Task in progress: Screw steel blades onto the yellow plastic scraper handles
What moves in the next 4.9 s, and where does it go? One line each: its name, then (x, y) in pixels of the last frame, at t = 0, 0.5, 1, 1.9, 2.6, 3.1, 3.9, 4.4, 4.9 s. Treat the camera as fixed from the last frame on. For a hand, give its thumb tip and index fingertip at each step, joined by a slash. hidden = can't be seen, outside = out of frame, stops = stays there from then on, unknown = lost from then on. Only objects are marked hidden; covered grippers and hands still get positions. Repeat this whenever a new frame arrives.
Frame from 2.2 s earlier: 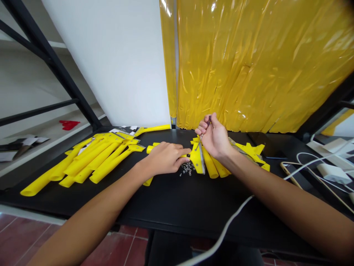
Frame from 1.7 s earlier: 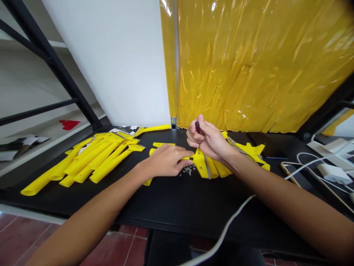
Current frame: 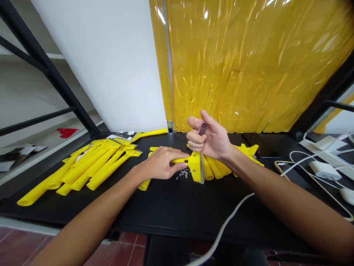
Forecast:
small purple screwdriver: (201, 134) (194, 135) (195, 132) (195, 131) (195, 133) (196, 130) hidden hidden hidden
yellow scraper handle: (175, 160) (176, 160) (176, 160) (177, 158) (177, 158) (176, 158) (160, 168) (161, 169) (157, 170)
steel blade: (202, 168) (203, 170) (202, 169) (203, 167) (203, 168) (199, 180) stops
left hand: (187, 165)/(190, 158) (188, 167)/(191, 159) (187, 166)/(190, 159) (187, 164)/(190, 155) (187, 164)/(192, 151) (187, 162)/(191, 150) (181, 151)/(181, 157) (183, 153)/(182, 160) (183, 160)/(172, 164)
right hand: (201, 108)/(199, 131) (192, 116)/(193, 126) (194, 114)/(193, 127) (196, 111)/(190, 125) (194, 114)/(187, 123) (199, 107)/(193, 119) (187, 164)/(181, 150) (188, 161)/(183, 149) (202, 180)/(190, 157)

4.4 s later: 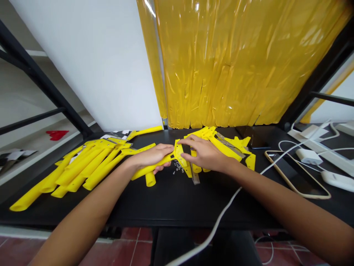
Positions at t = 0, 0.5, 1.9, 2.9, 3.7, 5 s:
yellow scraper handle: (157, 165) (151, 167) (150, 165) (158, 166) (163, 158) (163, 158)
steel blade: (195, 173) (193, 171) (193, 173) (196, 176) (196, 155) hidden
yellow clamp plate: (188, 170) (188, 170) (188, 170) (188, 170) (185, 166) (161, 135)
left hand: (178, 148)/(177, 155) (178, 155)/(168, 160) (168, 151)/(157, 133) (170, 147)/(162, 140) (190, 180)/(190, 153) (166, 142)/(160, 121)
right hand: (183, 156)/(178, 144) (198, 173)/(185, 152) (199, 190)/(187, 162) (202, 190)/(189, 159) (198, 153)/(197, 151) (231, 126)/(230, 126)

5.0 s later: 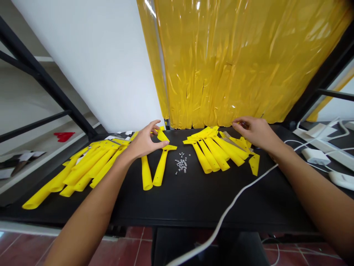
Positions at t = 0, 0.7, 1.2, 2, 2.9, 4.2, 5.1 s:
small purple screwdriver: (245, 124) (255, 123) (254, 123) (238, 119) (212, 143) (210, 143) (188, 121)
yellow clamp plate: (163, 136) (235, 142) hidden hidden hidden hidden hidden
left hand: (168, 143)/(162, 122) (244, 152)/(232, 128) (236, 131)/(225, 123) unknown
right hand: (234, 126)/(232, 126) (244, 123)/(246, 125) (246, 122)/(248, 118) (238, 120)/(234, 116) (217, 151)/(210, 145) (211, 148)/(208, 143) (184, 100)/(184, 111)

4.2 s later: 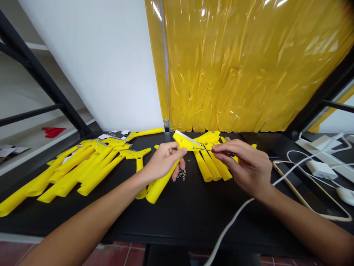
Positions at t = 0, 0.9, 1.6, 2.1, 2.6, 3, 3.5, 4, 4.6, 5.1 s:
small purple screwdriver: (216, 151) (193, 125) (189, 132) (184, 133) (187, 133) (189, 132) (187, 135) (188, 138) (189, 138) (194, 139)
yellow scraper handle: (167, 171) (161, 171) (161, 172) (154, 170) (161, 155) (161, 155) (161, 155) (161, 155) (162, 154) (166, 156)
steel blade: (189, 137) (189, 142) (182, 142) (181, 142) (192, 152) (193, 154) (193, 154) (193, 154) (194, 155) (196, 157)
left hand: (188, 150)/(183, 157) (186, 151)/(185, 161) (186, 152)/(180, 161) (181, 159)/(171, 153) (182, 158)/(181, 151) (181, 158)/(186, 149) (177, 157)/(185, 154) (179, 158)/(186, 152) (181, 157)/(182, 148) (184, 161)/(184, 149)
right hand: (216, 157)/(214, 151) (190, 101)/(189, 114) (194, 102)/(187, 124) (183, 115)/(180, 127) (185, 114)/(182, 128) (190, 110)/(184, 124) (186, 113)/(184, 126) (188, 112)/(185, 126) (192, 109)/(183, 123) (202, 104)/(201, 124)

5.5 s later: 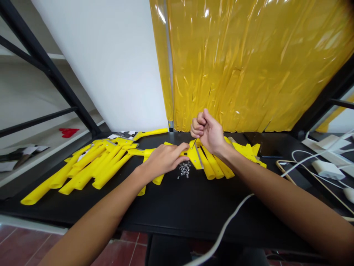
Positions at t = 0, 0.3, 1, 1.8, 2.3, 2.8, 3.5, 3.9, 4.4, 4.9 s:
small purple screwdriver: (196, 138) (197, 137) (199, 131) (197, 126) (195, 126) (195, 127) (197, 129) (195, 129) (198, 128) hidden
steel blade: (199, 156) (199, 156) (205, 157) (206, 159) (204, 158) (204, 160) (204, 160) (205, 161) (198, 172) (198, 172)
left hand: (188, 159)/(187, 149) (188, 159)/(188, 146) (192, 161)/(194, 143) (191, 161)/(193, 145) (190, 160)/(193, 144) (191, 162)/(195, 146) (191, 161)/(195, 145) (191, 162)/(194, 146) (189, 160)/(193, 147) (186, 157)/(191, 150)
right hand: (205, 106)/(205, 125) (210, 104)/(207, 124) (203, 102)/(198, 118) (200, 104)/(195, 117) (196, 108)/(192, 116) (196, 109)/(191, 118) (198, 108)/(193, 119) (196, 109)/(193, 121) (202, 105)/(193, 120) (205, 104)/(201, 116)

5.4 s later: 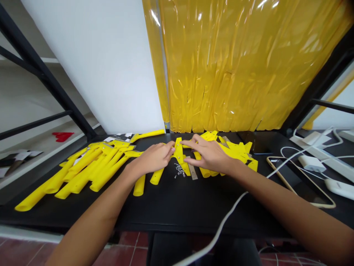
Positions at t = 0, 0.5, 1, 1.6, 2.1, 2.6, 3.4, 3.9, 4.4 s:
small purple screwdriver: hidden hidden hidden (193, 155) (251, 124) (232, 134) (233, 137) (233, 136) (235, 132)
yellow scraper handle: (156, 156) (155, 159) (153, 159) (152, 160) (152, 160) (152, 159) (149, 153) (145, 162) (152, 160)
steel blade: (192, 171) (192, 171) (191, 168) (192, 171) (237, 135) (235, 148) hidden hidden hidden
left hand: (175, 150)/(175, 152) (176, 153)/(171, 160) (174, 151)/(169, 158) (174, 158)/(167, 161) (174, 160)/(168, 160) (175, 159)/(172, 154) (166, 143)/(162, 142) (159, 148)/(151, 139) (126, 144)/(127, 143)
right hand: (186, 161)/(181, 143) (180, 163)/(178, 150) (196, 184)/(185, 154) (189, 167)/(183, 160) (238, 126)/(245, 134) (227, 139)/(227, 135) (223, 142)/(222, 132) (228, 138)/(223, 133) (230, 135)/(227, 130)

